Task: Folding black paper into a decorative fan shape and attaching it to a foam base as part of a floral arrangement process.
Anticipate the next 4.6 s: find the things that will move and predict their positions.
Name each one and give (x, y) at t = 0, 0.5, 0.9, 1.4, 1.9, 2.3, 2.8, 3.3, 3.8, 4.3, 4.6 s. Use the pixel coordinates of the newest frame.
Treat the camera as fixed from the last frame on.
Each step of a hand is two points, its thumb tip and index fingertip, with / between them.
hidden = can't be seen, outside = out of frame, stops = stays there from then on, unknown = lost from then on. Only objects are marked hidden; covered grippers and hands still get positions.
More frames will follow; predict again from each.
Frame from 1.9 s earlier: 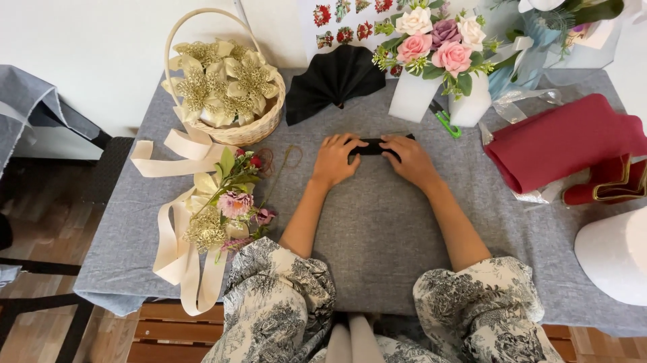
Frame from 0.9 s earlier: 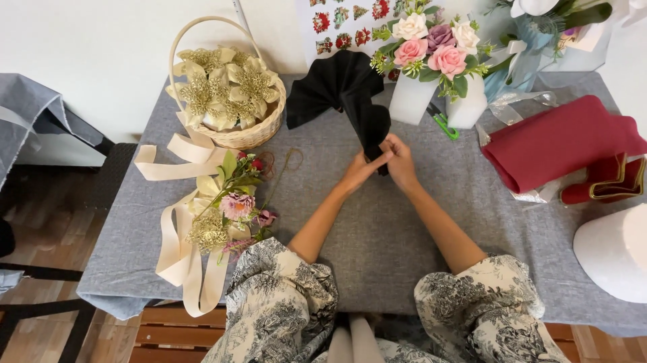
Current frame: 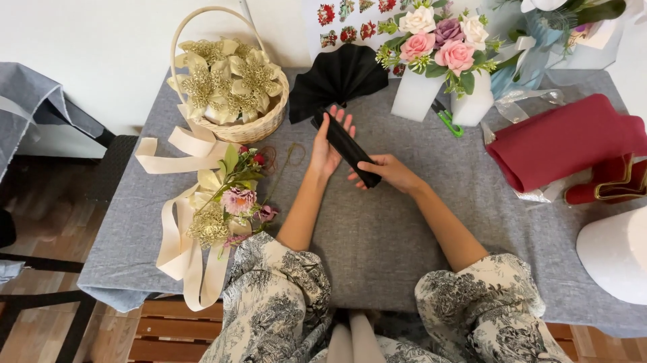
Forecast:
black pleated paper fan: (348, 147) (352, 135) (364, 121) (342, 146) (339, 148) (342, 151) (365, 154) (346, 139) (356, 114) (346, 119) (340, 122)
left hand: (326, 113)/(337, 108) (330, 113)/(353, 111) (380, 130)/(393, 150) (331, 114)/(341, 106) (310, 109)/(315, 109) (318, 108)/(325, 108) (361, 110)/(369, 114) (319, 101)/(334, 101) (380, 125)/(397, 123) (364, 123)/(383, 121) (355, 128)/(374, 125)
right hand: (356, 165)/(351, 166) (359, 157)/(353, 155) (371, 143)/(364, 139) (353, 164)/(348, 167) (351, 162)/(350, 176) (393, 126)/(379, 151) (352, 162)/(351, 172) (361, 153)/(347, 158) (372, 140)/(359, 129) (379, 137)/(359, 155) (371, 147)/(377, 123)

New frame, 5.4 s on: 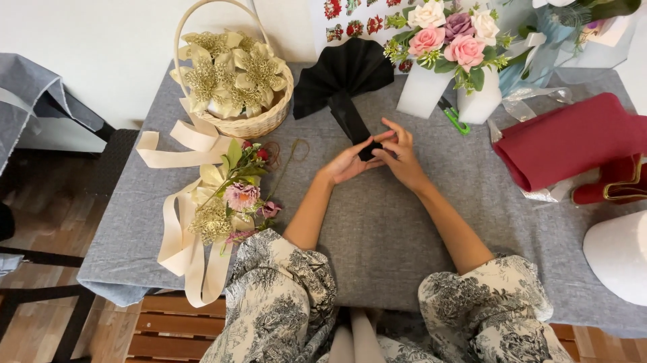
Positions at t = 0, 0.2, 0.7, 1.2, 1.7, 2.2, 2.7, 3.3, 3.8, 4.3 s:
black pleated paper fan: (352, 122) (350, 123) (352, 124) (350, 121) (351, 120) (366, 113) (367, 114) (368, 115) (370, 120) (353, 115)
left hand: (372, 135)/(391, 132) (372, 135)/(390, 131) (373, 137)/(390, 132) (372, 136)/(388, 132) (377, 139)/(387, 136) (385, 140)/(387, 131) (378, 135)/(379, 124) (380, 139)/(383, 126) (376, 146)/(380, 142) (380, 128)/(375, 142)
right hand: (373, 151)/(371, 146) (370, 152)/(369, 146) (371, 150)/(373, 149) (367, 154)/(380, 150) (367, 152)/(380, 148) (380, 140)/(386, 144) (391, 132)/(387, 138) (389, 137)/(386, 139) (387, 139)/(390, 141) (403, 132)/(393, 146)

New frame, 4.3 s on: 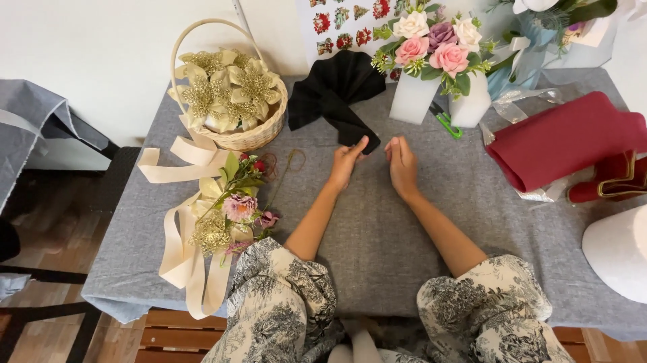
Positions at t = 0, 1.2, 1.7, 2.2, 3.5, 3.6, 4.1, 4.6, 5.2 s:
black pleated paper fan: (347, 123) (322, 124) (326, 117) (332, 58) (328, 75) (322, 81) (312, 79) (320, 95) (319, 96)
yellow rubber band: (296, 160) (290, 170) (323, 140) hidden (390, 57) (380, 57) (371, 71) (367, 55) (371, 75)
left hand: (374, 135)/(370, 148) (350, 123)/(349, 141) (320, 144)/(324, 151) (371, 74)/(378, 84) (387, 66)/(384, 79) (378, 64)/(384, 90) (367, 59)/(369, 88) (360, 76)/(355, 83) (361, 67)/(378, 76)
right hand: (396, 138)/(387, 151) (289, 180)/(294, 175) (330, 128)/(329, 138) (390, 97)/(417, 57) (392, 90)/(393, 72) (389, 94)/(384, 78) (385, 98)/(380, 91) (385, 137)/(371, 135) (380, 106)/(380, 123)

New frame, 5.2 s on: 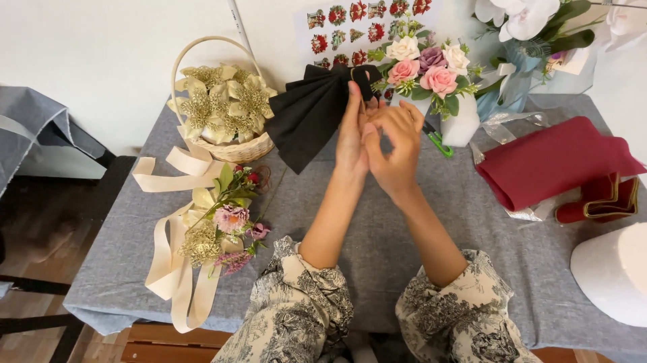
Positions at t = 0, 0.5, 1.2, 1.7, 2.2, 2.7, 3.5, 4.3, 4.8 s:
black pleated paper fan: (311, 111) (323, 88) (362, 105) (369, 112) (377, 112) (375, 117) (377, 99) (365, 63) (374, 66)
yellow rubber band: (359, 93) (358, 83) (410, 128) (410, 114) (412, 116) (415, 118) (402, 101) (400, 102) (416, 100)
left hand: (351, 85)/(368, 95) (355, 89)/(378, 79) (377, 119)/(381, 108) (373, 122)/(372, 115) (376, 118)/(379, 128) (383, 122)/(383, 128) (390, 109)/(391, 107) (382, 95)/(386, 103) (394, 101)/(385, 88)
right hand: (367, 121)/(367, 137) (379, 110)/(377, 126) (408, 104)/(399, 112) (414, 104)/(403, 103) (423, 107)/(425, 97) (426, 101)/(442, 99) (399, 106)/(402, 100) (403, 105)/(413, 85) (395, 107)/(413, 84)

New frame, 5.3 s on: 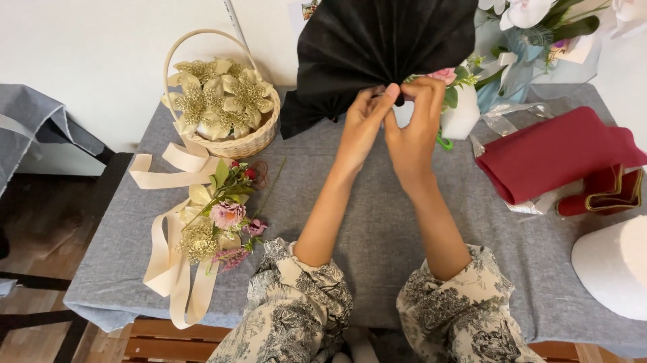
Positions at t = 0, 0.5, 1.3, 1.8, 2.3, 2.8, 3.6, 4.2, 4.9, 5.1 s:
black pleated paper fan: (384, 42) (387, 39) (400, 56) (403, 65) (410, 75) (411, 78) (407, 83) (409, 98) (411, 128) (405, 142)
left hand: (393, 90)/(390, 85) (377, 92)/(384, 100) (373, 91)/(370, 104) (362, 89)/(363, 80) (372, 90)/(364, 78) (367, 94)/(365, 76) (364, 89)/(360, 76) (371, 98)/(365, 78) (375, 110)/(381, 101) (376, 116)/(383, 111)
right hand: (392, 89)/(403, 88) (456, 74)/(484, 50) (451, 80)/(472, 58) (471, 73)/(487, 51) (438, 84)/(450, 73) (430, 90)/(447, 67) (457, 84)/(455, 85) (441, 84)/(447, 78) (466, 71)/(456, 82) (451, 81)/(464, 58)

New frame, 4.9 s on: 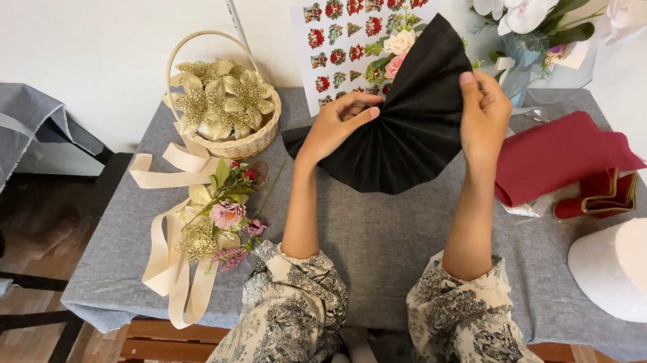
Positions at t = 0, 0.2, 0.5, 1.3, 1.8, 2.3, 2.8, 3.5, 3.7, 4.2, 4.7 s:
black pleated paper fan: (412, 129) (406, 143) (406, 155) (438, 68) (418, 58) (391, 43) (404, 43) (421, 37) (416, 36) (430, 36) (466, 35)
black pleated paper fan: (295, 141) (295, 141) (295, 141) (295, 141) (295, 141) (295, 141) (295, 141) (295, 141) (340, 143) (343, 159) (333, 98)
yellow rubber band: hidden hidden hidden hidden hidden (392, 83) (402, 88) (427, 81) (425, 81) (438, 80) (416, 88)
left hand: (377, 111)/(383, 103) (378, 117)/(385, 112) (385, 128)/(394, 123) (391, 105)/(385, 84) (390, 100)/(376, 80) (392, 90)/(379, 82) (387, 91)/(385, 81) (317, 115)/(326, 102) (322, 136)/(334, 118) (321, 139)/(331, 128) (318, 115)/(319, 110)
right hand: (467, 74)/(457, 84) (452, 83)/(465, 61) (457, 80)/(453, 81) (453, 80)/(467, 74) (510, 74)/(517, 67) (388, 111)/(400, 96) (397, 90)/(402, 93) (421, 83)/(428, 84) (420, 84)/(428, 83) (431, 81)/(438, 78) (450, 77)/(454, 73)

